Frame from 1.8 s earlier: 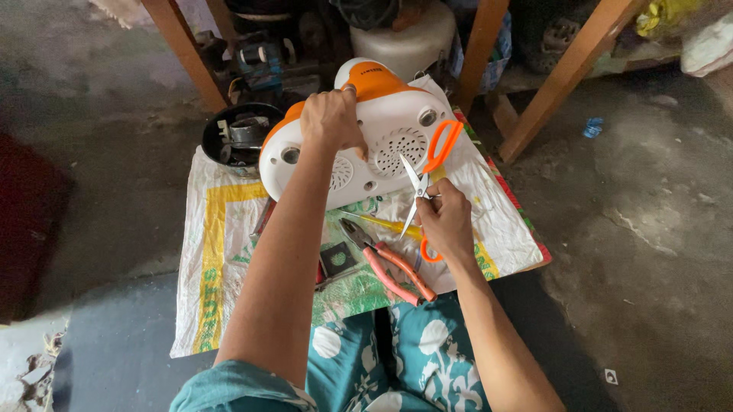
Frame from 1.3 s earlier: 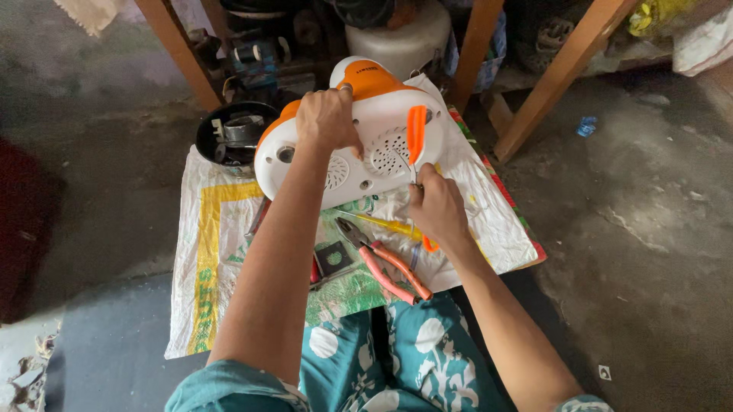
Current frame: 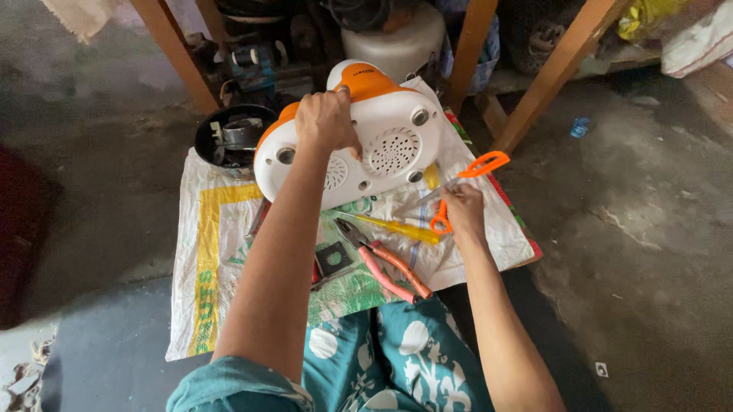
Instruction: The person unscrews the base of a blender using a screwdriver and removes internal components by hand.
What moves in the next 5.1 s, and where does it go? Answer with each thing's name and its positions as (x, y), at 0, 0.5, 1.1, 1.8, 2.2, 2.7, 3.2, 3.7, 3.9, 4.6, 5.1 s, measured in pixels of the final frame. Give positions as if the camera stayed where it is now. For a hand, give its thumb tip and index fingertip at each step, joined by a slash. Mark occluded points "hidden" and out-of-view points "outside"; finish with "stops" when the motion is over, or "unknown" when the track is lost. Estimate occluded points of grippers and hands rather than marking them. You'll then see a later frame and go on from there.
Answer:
orange and white blender base: (355, 135) (352, 133) (356, 127) (375, 124) (384, 119) (390, 125) (376, 138) (376, 143) (373, 146) (376, 152) (370, 149)
orange-handled scissors: (451, 185) (427, 190) (427, 187) (432, 186) (433, 183) stops
left hand: (355, 157)/(339, 107) (354, 162)/(341, 102) (360, 158)/(345, 102) (370, 167)/(363, 124) (372, 190)/(345, 121) (348, 195)/(351, 114) (345, 202)/(355, 171) (322, 185)/(267, 173) (301, 179)/(254, 192) (321, 199)/(296, 207) (301, 190)/(256, 195)

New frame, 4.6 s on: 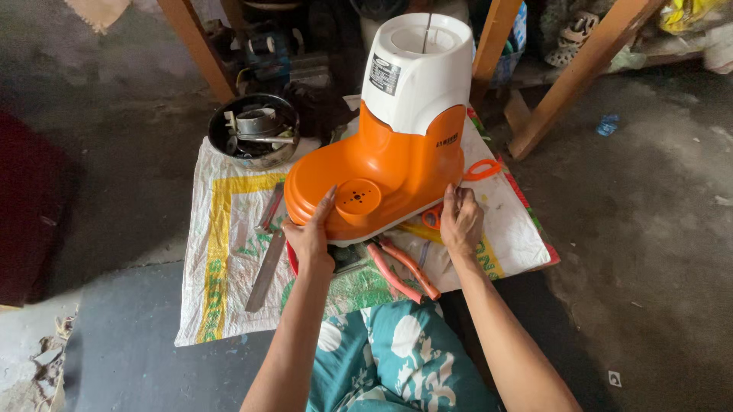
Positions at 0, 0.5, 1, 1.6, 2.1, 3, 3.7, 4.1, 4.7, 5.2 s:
yellow screwdriver: (417, 231) (417, 231) (417, 231) (417, 231) (406, 234) (339, 139) (333, 144) (325, 145) (331, 155) (331, 154)
left hand: (331, 196)/(306, 201) (312, 185)/(267, 187) (338, 207)/(274, 184) (357, 210)/(283, 176) (356, 213)/(287, 179) (355, 214)/(310, 176) stops
right hand: (450, 186)/(453, 199) (445, 185)/(452, 199) (435, 196)/(449, 197) (424, 218)/(444, 205) (415, 239)/(418, 228) (344, 106)/(354, 70) (327, 127)/(338, 106) (312, 121)/(329, 88) (337, 131)/(327, 107) (325, 125)/(343, 107)

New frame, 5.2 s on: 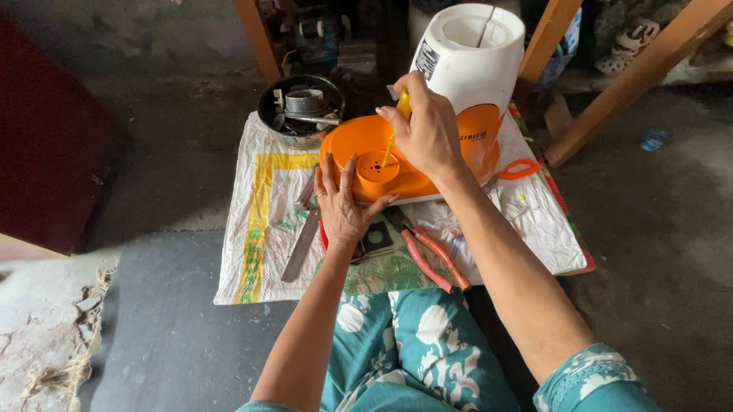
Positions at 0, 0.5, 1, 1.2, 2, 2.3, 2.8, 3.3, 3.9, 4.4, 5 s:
yellow screwdriver: (396, 126) (396, 111) (377, 125) (370, 129) (380, 120) (378, 121) (371, 122) (384, 132) (389, 124) (374, 124) (383, 127)
left hand: (393, 198)/(354, 157) (393, 197)/(354, 156) (393, 197)/(355, 156) (393, 198)/(355, 156) (391, 196)/(353, 156) (386, 167)/(368, 151) (379, 155)/(374, 150) (382, 159)/(371, 141) (377, 161)/(378, 153) (374, 156)/(371, 155) (377, 156)/(371, 151)
right hand: (378, 105)/(398, 88) (377, 74)/(399, 48) (364, 115)/(368, 88) (361, 121)/(360, 95) (360, 111)/(387, 87) (358, 111)/(389, 88) (377, 148)/(368, 141) (367, 158)/(373, 143) (371, 152)/(368, 142) (370, 154)/(371, 141) (365, 153)/(374, 147)

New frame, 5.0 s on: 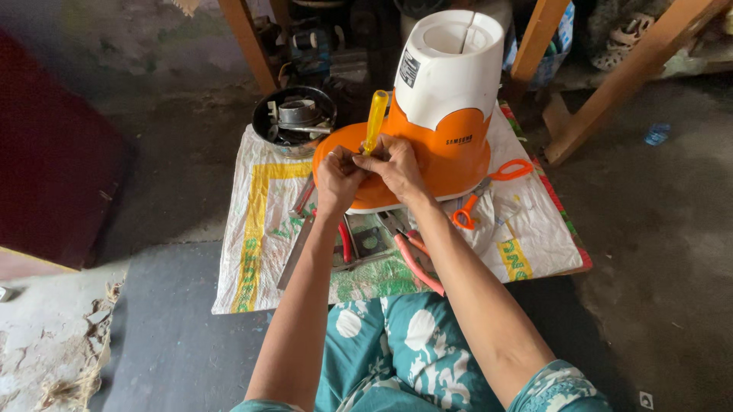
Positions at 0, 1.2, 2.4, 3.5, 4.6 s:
yellow screwdriver: (372, 135) (373, 132) (376, 131) (363, 108) (366, 123)
left hand: (367, 164)/(361, 159) (366, 165)/(369, 158) (383, 139)/(381, 129) (373, 107)/(370, 103) (377, 130)/(369, 126)
right hand: (354, 162)/(363, 155) (359, 159)/(355, 148) (363, 166)/(360, 151) (386, 145)/(378, 146) (377, 146)/(369, 146)

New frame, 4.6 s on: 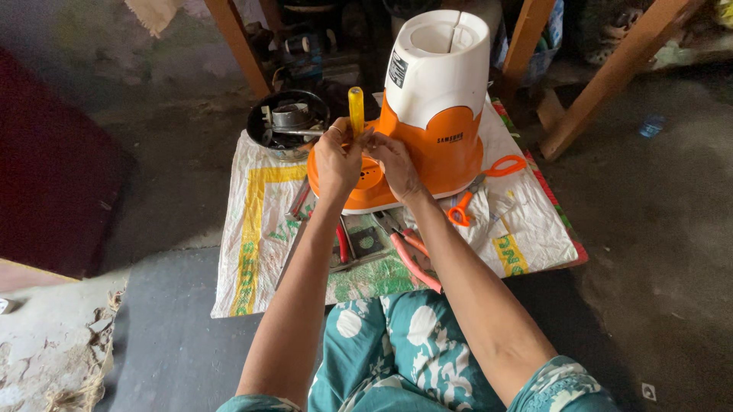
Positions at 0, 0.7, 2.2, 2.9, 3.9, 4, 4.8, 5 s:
yellow screwdriver: (357, 126) (364, 131) (351, 129) (350, 134) (361, 128) (356, 131) (345, 124) (337, 115)
left hand: (368, 132)/(361, 128) (383, 118)/(360, 99) (373, 112)/(341, 90) (373, 113)/(347, 97) (367, 120)/(353, 106) (362, 124)/(349, 114) (354, 113)/(339, 112) (350, 99)/(332, 101)
right hand: (370, 148)/(362, 148) (355, 161)/(363, 161) (348, 163)/(361, 158) (354, 166)/(364, 158) (352, 164)/(361, 161) (347, 166)/(361, 162) (351, 164)/(353, 158) (352, 164)/(349, 159)

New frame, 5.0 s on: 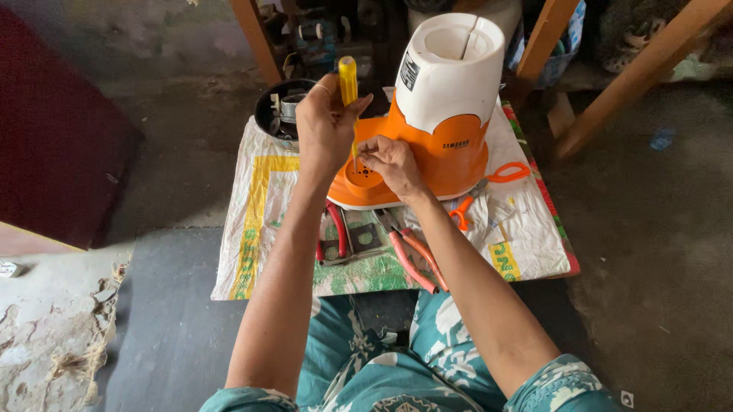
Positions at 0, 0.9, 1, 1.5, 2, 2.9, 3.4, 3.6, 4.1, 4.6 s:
yellow screwdriver: (350, 110) (349, 113) (352, 113) (361, 113) (358, 112) (368, 133) (365, 133) (365, 130) (370, 133) (379, 132)
left hand: (366, 96)/(348, 97) (365, 100)/(342, 103) (370, 101)/(341, 102) (375, 104)/(357, 103) (373, 102)/(353, 99) (378, 119)/(356, 91) (372, 111)/(360, 78) (368, 105)/(362, 79) (381, 114)/(374, 85) (388, 133)/(375, 114)
right hand: (362, 159)/(359, 154) (363, 159)/(360, 156) (363, 159)/(360, 157) (372, 149)/(370, 157) (370, 152)/(365, 158) (361, 170)/(373, 162) (360, 172)/(370, 162) (364, 168)/(368, 166) (365, 171)/(365, 161) (366, 170)/(363, 151)

